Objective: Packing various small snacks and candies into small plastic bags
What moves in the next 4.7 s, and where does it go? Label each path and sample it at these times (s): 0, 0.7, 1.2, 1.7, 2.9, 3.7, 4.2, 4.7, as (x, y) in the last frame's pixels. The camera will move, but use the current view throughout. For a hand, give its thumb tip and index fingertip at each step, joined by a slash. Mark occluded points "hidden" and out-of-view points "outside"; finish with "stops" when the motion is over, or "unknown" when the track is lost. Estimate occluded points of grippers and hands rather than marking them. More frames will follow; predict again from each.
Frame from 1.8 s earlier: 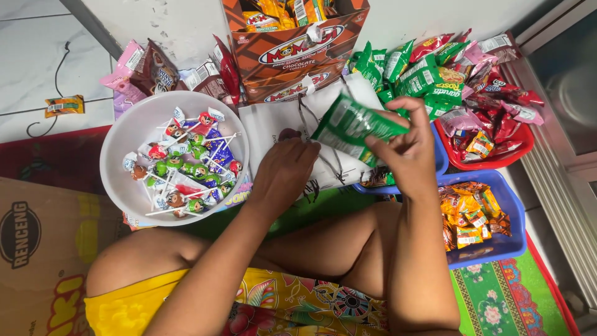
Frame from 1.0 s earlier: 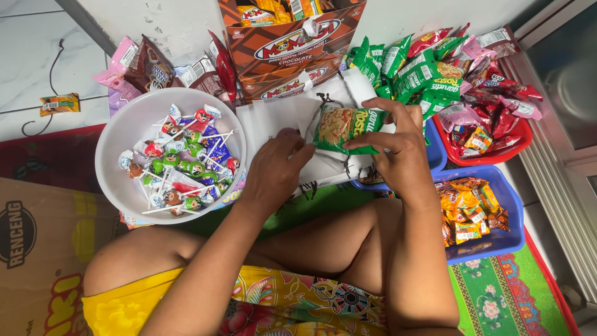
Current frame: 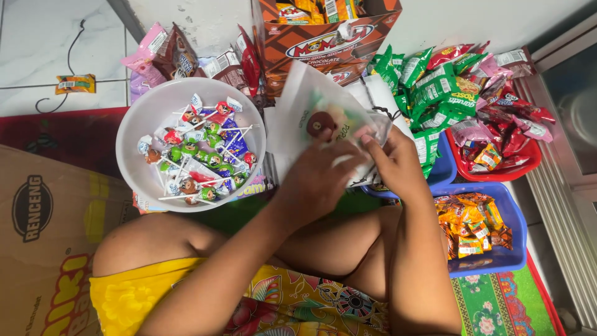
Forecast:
green Garuda Rosta peanut packet: (328, 114) (332, 127) stops
frosted drawstring bag with bear print: (328, 119) (340, 131) (339, 133) (339, 133) (339, 133) (337, 137) (343, 140) (338, 134)
orange Momogi snack packet: hidden hidden hidden hidden (426, 119) (363, 148) (362, 157) (355, 150)
left hand: (357, 165)/(366, 157) (316, 184)/(320, 147) (316, 180)/(315, 148) (316, 183)/(321, 149) (329, 179)/(327, 125) (329, 180)/(325, 125) (326, 171)/(335, 133) (333, 177)/(336, 132)
right hand: (360, 141)/(359, 136) (387, 125)/(389, 100) outside unknown

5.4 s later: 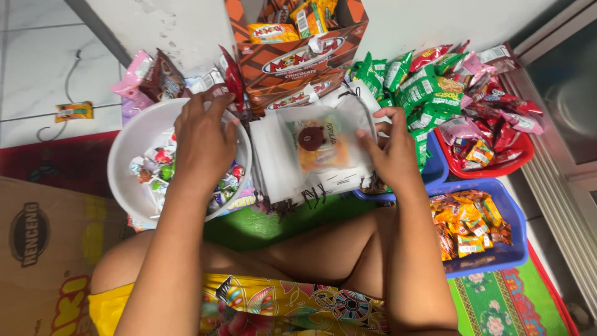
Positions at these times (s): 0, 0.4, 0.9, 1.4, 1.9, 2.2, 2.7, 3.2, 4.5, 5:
red snack packet: (232, 77) (231, 76) (197, 78) (355, 161) (414, 126) (413, 118) (387, 140) (388, 130) (366, 140) (347, 139)
left hand: (236, 122)/(234, 96) (231, 95)/(235, 70) (191, 90)/(178, 69) (335, 164)/(345, 148) (330, 183)/(319, 131) (323, 183)/(318, 137) (322, 185)/(321, 137) (321, 179)/(325, 139) (317, 180)/(327, 142) (324, 179)/(335, 143)
right hand: (360, 135)/(379, 115) (377, 129)/(402, 96) (385, 125)/(413, 93) (346, 165)/(353, 132) (427, 121)/(440, 112) (413, 130)/(449, 112) (384, 130)/(390, 115) (404, 121)/(410, 112) (391, 118)/(370, 118) (370, 121)/(368, 112)

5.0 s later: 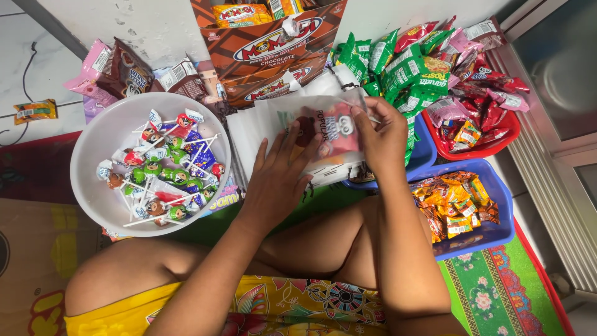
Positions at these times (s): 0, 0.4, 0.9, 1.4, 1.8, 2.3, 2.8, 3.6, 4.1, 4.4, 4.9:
green Garuda Rosta peanut packet: hidden hidden hidden hidden hidden hidden hidden (294, 130) (278, 137) (285, 134) (293, 131)
frosted drawstring bag with bear print: (312, 131) (312, 128) (299, 127) (301, 124) (301, 124) (306, 129) (306, 122) (305, 137) (288, 137) (298, 142) (302, 133)
red snack packet: (333, 131) (310, 127) (295, 127) (293, 123) (293, 123) (305, 129) (308, 128) hidden hidden hidden hidden
green lollipop: hidden hidden hidden (207, 129) (304, 136) (377, 112) (357, 120) (313, 138) (295, 141) (305, 147) hidden
left hand: (311, 174)/(320, 136) (290, 156)/(286, 135) (187, 161)/(189, 152) (202, 126)/(201, 127) (290, 144)/(287, 131) (297, 162)/(289, 124) (310, 159)/(271, 106) (302, 160)/(273, 115) (204, 123)/(243, 115) (256, 165)/(266, 135) (250, 141)/(252, 135)
right hand: (356, 110)/(354, 99) (341, 127)/(349, 95) (333, 124)/(347, 92) (329, 125)/(343, 98) (306, 139)/(309, 122) (372, 122)/(378, 103) (345, 115)/(348, 111) (359, 135)/(343, 130) (355, 126)/(333, 126) (361, 124)/(349, 119) (369, 115)/(359, 106)

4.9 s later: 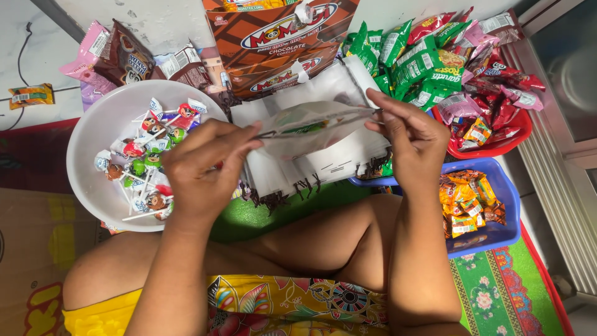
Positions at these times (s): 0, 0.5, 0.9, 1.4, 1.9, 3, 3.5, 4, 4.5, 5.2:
green Garuda Rosta peanut packet: (303, 126) (313, 152) (319, 167) (324, 144) (311, 121) hidden hidden hidden hidden hidden
frosted drawstring bag with bear print: (312, 129) (299, 122) (318, 167) (322, 149) (311, 132) outside outside outside hidden hidden
red snack packet: hidden (301, 143) hidden hidden hidden outside outside hidden hidden hidden
left hand: (258, 136)/(261, 129) (217, 121)/(224, 106) (278, 198)/(302, 133) (302, 166)/(314, 129) (290, 147)/(289, 108) outside outside (50, 257)/outside (310, 171)/(307, 136) (290, 161)/(283, 133)
right hand: (383, 111)/(373, 101) (384, 118)/(370, 99) (343, 131)/(321, 104) (364, 119)/(342, 85) (311, 151)/(328, 103) outside outside (193, 206)/(168, 207) (330, 141)/(329, 123) (332, 136)/(330, 120)

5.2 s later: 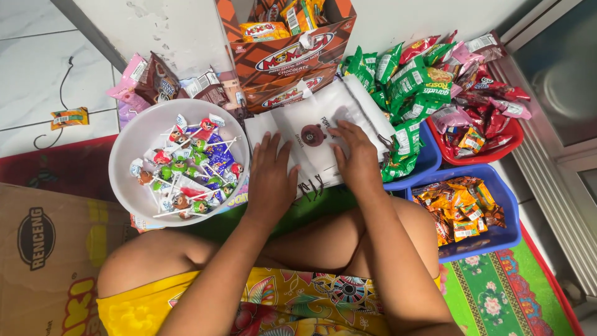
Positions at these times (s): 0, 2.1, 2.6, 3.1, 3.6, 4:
left hand: (297, 168)/(290, 143) (291, 166)/(288, 147) (290, 166)/(288, 148) (286, 165)/(287, 147) (282, 163)/(290, 147) (280, 165)/(293, 148)

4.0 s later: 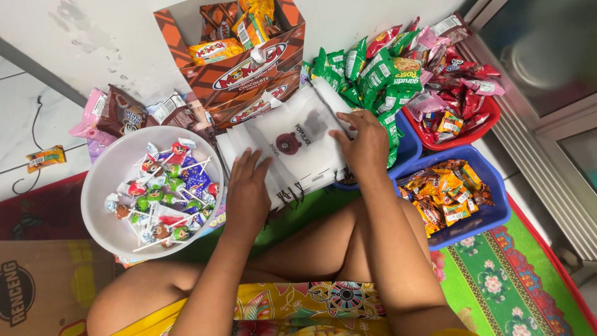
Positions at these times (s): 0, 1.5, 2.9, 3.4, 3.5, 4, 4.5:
frosted drawstring bag with bear print: (298, 140) (277, 145) (275, 155) (271, 156) (270, 155) (275, 153) (279, 159)
green Garuda Rosta peanut packet: (332, 67) (326, 64) (349, 112) (337, 130) (336, 131) (304, 139) (311, 153)
left hand: (259, 178)/(270, 160) (284, 185)/(284, 165) (319, 187)/(330, 154) (316, 184)/(309, 153) (315, 183)/(309, 152) (324, 195)/(323, 154) (314, 186)/(298, 141)
right hand: (333, 134)/(339, 115) (323, 67)/(316, 56) (360, 118)/(368, 100) (345, 133)/(349, 114) (344, 134)/(346, 115) (325, 132)/(316, 126) (325, 143)/(319, 141)

